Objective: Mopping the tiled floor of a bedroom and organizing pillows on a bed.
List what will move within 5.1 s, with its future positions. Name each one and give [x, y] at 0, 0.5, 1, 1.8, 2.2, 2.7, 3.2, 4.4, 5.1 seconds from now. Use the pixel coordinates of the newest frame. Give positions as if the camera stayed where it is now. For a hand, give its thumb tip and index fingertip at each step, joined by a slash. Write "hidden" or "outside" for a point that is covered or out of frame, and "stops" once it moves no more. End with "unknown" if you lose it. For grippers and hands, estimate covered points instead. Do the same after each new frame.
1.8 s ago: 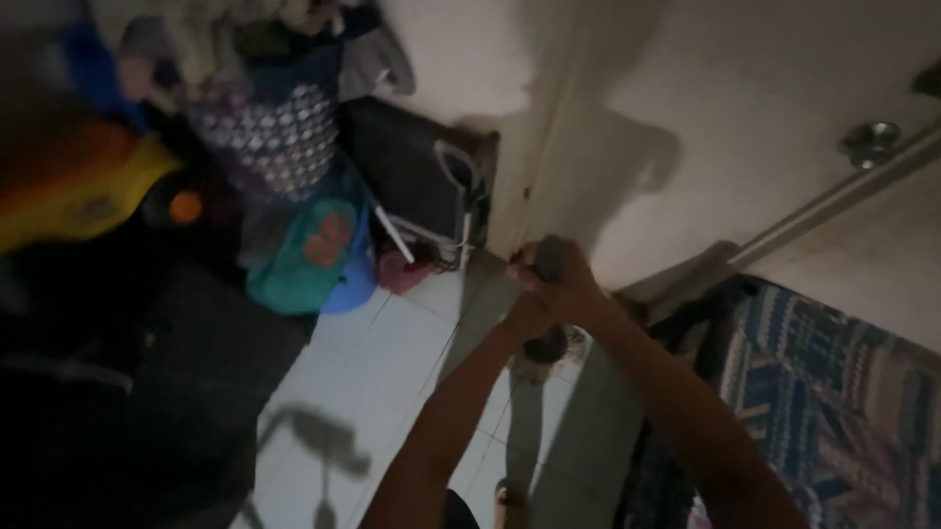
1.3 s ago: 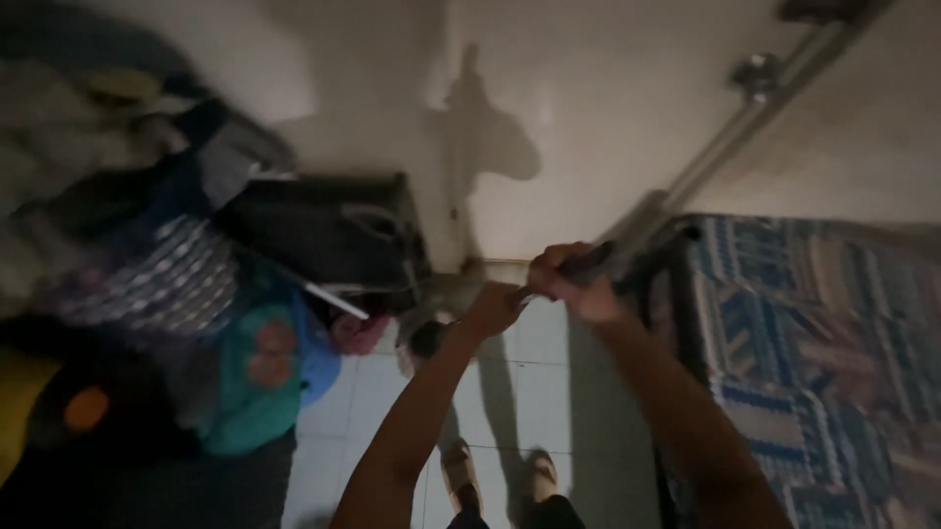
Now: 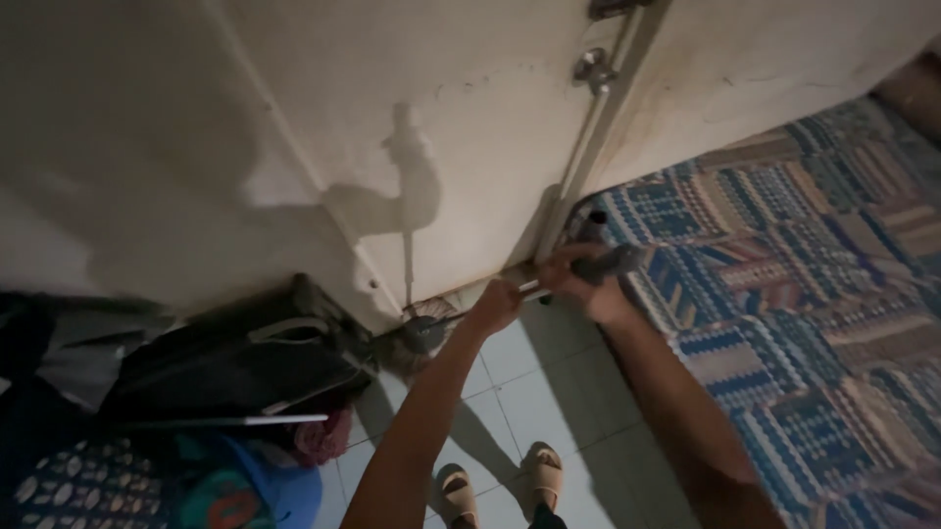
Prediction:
spin mop with round head: [459, 317] [496, 291] [473, 376] outside outside outside outside outside outside
left hand: [523, 295]/[517, 301] [556, 288]/[556, 290] [540, 344]/[538, 339] [721, 528]/[714, 525] outside outside outside outside outside
right hand: [548, 274]/[555, 279] [545, 284]/[552, 292] [578, 349]/[590, 357] outside outside outside outside outside outside

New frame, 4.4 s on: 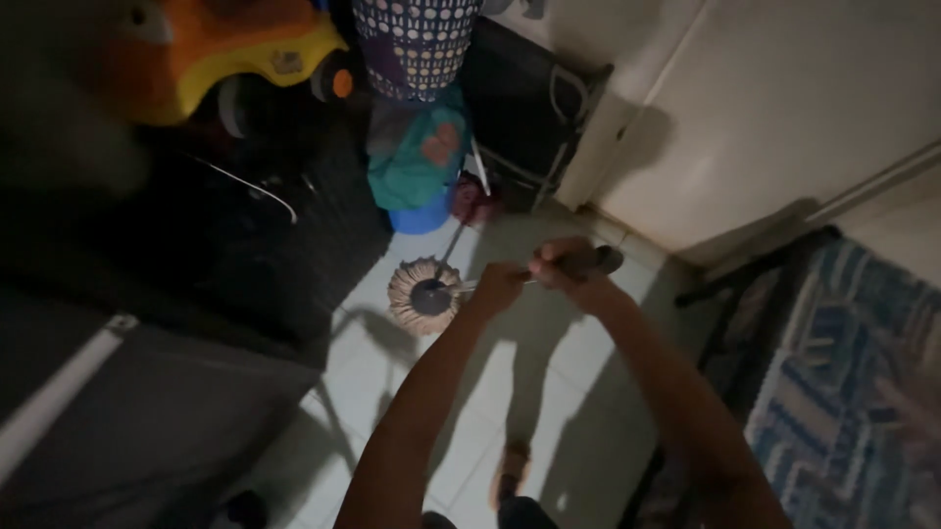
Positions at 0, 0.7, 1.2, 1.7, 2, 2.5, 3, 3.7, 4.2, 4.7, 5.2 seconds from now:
spin mop with round head: [459, 289] [432, 268] [380, 206] [392, 147] [390, 143] [351, 174] [353, 140] [381, 116] [379, 281] [397, 280] [412, 300]
left hand: [524, 274]/[530, 273] [489, 223]/[484, 226] [422, 170]/[419, 162] [422, 117]/[419, 105] [421, 120]/[417, 121] [365, 152]/[361, 152] [365, 127]/[362, 125] [396, 102]/[388, 106] [383, 266]/[376, 270] [396, 258]/[384, 260] [416, 289]/[421, 292]
right hand: [535, 267]/[561, 278] [496, 203]/[514, 200] [424, 120]/[438, 119] [412, 60]/[427, 60] [407, 71]/[410, 71] [373, 93]/[381, 84] [375, 56]/[384, 54] [407, 42]/[404, 38] [426, 230]/[425, 210] [433, 211]/[427, 195] [478, 242]/[471, 227]

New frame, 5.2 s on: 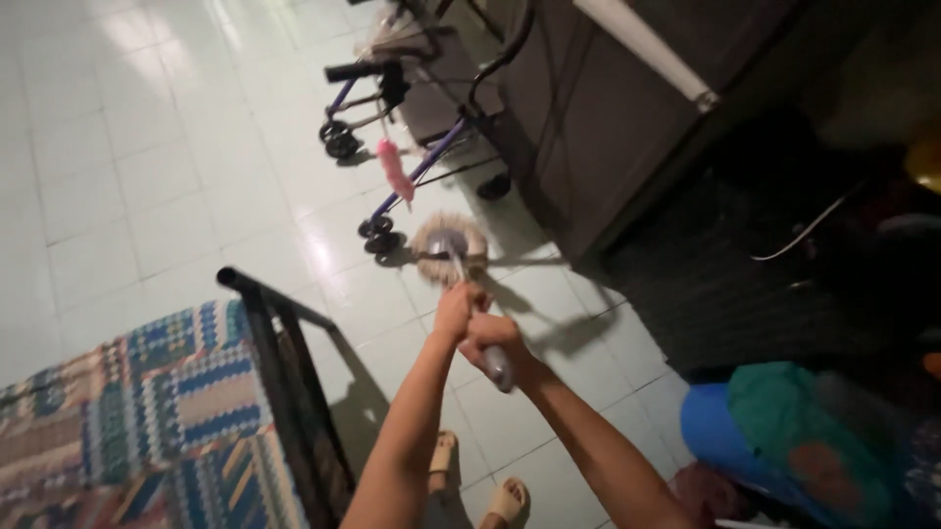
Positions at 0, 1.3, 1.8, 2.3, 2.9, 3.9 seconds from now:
spin mop with round head: [459, 267] [537, 276] [466, 226] [456, 202] [531, 372] [491, 496]
left hand: [486, 301]/[482, 308] [588, 309]/[591, 298] [506, 269]/[497, 275] [480, 246]/[480, 234] [583, 356]/[579, 351] [539, 469]/[534, 471]
right hand: [467, 347]/[488, 349] [599, 324]/[613, 335] [483, 304]/[501, 304] [472, 274]/[485, 269] [624, 420]/[644, 402] outside

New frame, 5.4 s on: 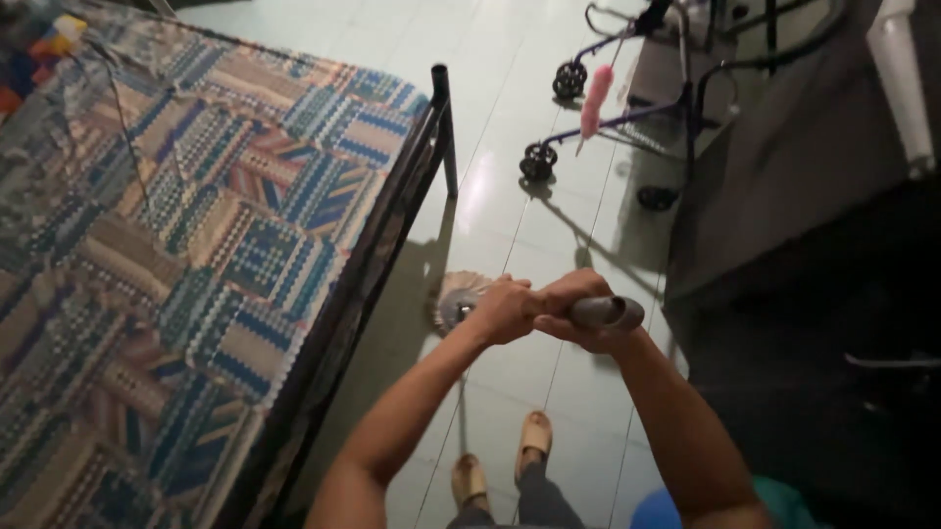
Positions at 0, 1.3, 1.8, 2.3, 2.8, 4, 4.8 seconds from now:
spin mop with round head: [466, 310] [689, 423] [484, 359] [519, 330] [658, 279] [641, 86] [658, 72]
left hand: [534, 320]/[537, 315] [707, 376]/[702, 381] [535, 355]/[538, 354] [569, 338]/[559, 344] [666, 315]/[669, 308] [659, 152]/[655, 147] [670, 127]/[668, 121]
right hand: [532, 323]/[549, 316] [685, 403]/[715, 408] [570, 391]/[587, 384] [609, 380]/[634, 379] [697, 318]/[719, 334] [648, 103]/[658, 110] [656, 94]/[672, 99]

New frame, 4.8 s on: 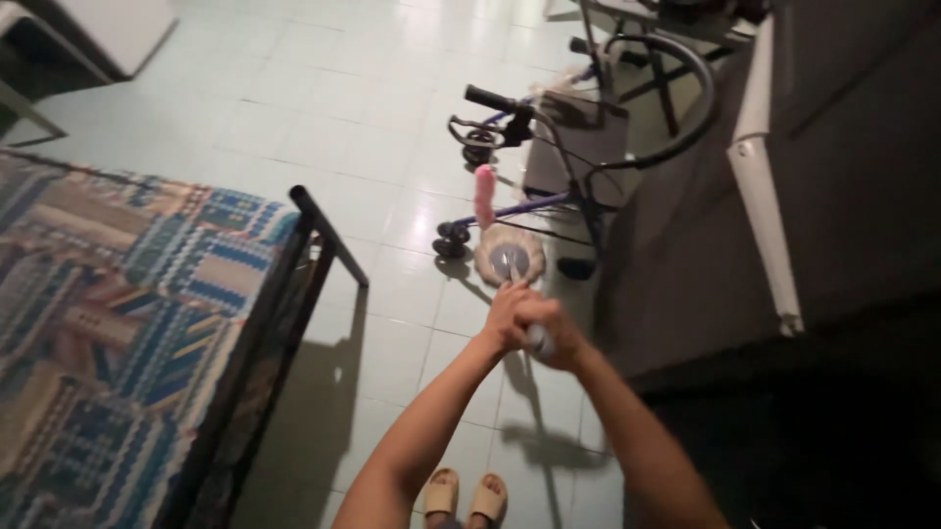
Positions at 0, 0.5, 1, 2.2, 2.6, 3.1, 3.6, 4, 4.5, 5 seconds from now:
spin mop with round head: [513, 270] [468, 258] [435, 163] [288, 31] [280, 21] [225, 11] outside outside outside outside
left hand: [542, 322]/[541, 310] [468, 213]/[460, 223] [413, 158]/[393, 129] [339, 37]/[328, 30] [328, 34]/[326, 43] [271, 52]/[268, 47] outside outside outside outside
right hand: [502, 331]/[524, 332] [468, 265]/[468, 240] [426, 161]/[428, 161] outside outside [251, 18]/[263, 12] outside outside outside outside

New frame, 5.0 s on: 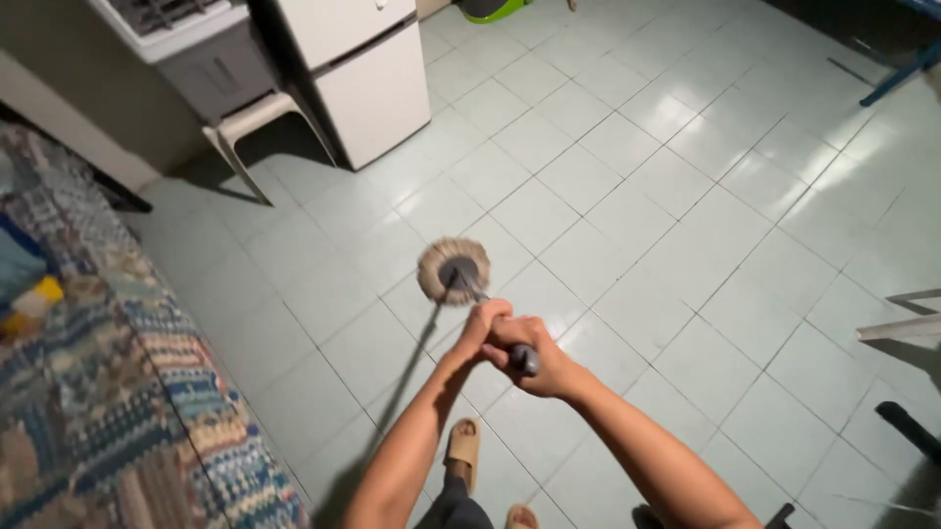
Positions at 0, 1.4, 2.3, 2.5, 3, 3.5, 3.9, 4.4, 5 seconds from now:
spin mop with round head: [472, 291] [635, 159] [662, 61] [651, 56] [639, 50] [666, 55] [698, 95] [757, 137] [874, 262]
left hand: [507, 318]/[500, 321] [663, 215]/[644, 217] [683, 115]/[673, 119] [665, 113]/[650, 115] [649, 112]/[639, 112] [693, 112]/[692, 114] [690, 159]/[695, 156] [742, 209]/[739, 197] [818, 323]/[813, 316]
right hand: [487, 348]/[509, 351] [648, 162]/[659, 176] [697, 61]/[712, 70] [658, 74]/[673, 83] [634, 75]/[647, 81] [690, 30]/[696, 43] [680, 107]/[683, 109] [732, 147]/[739, 158] [806, 259]/[801, 269]

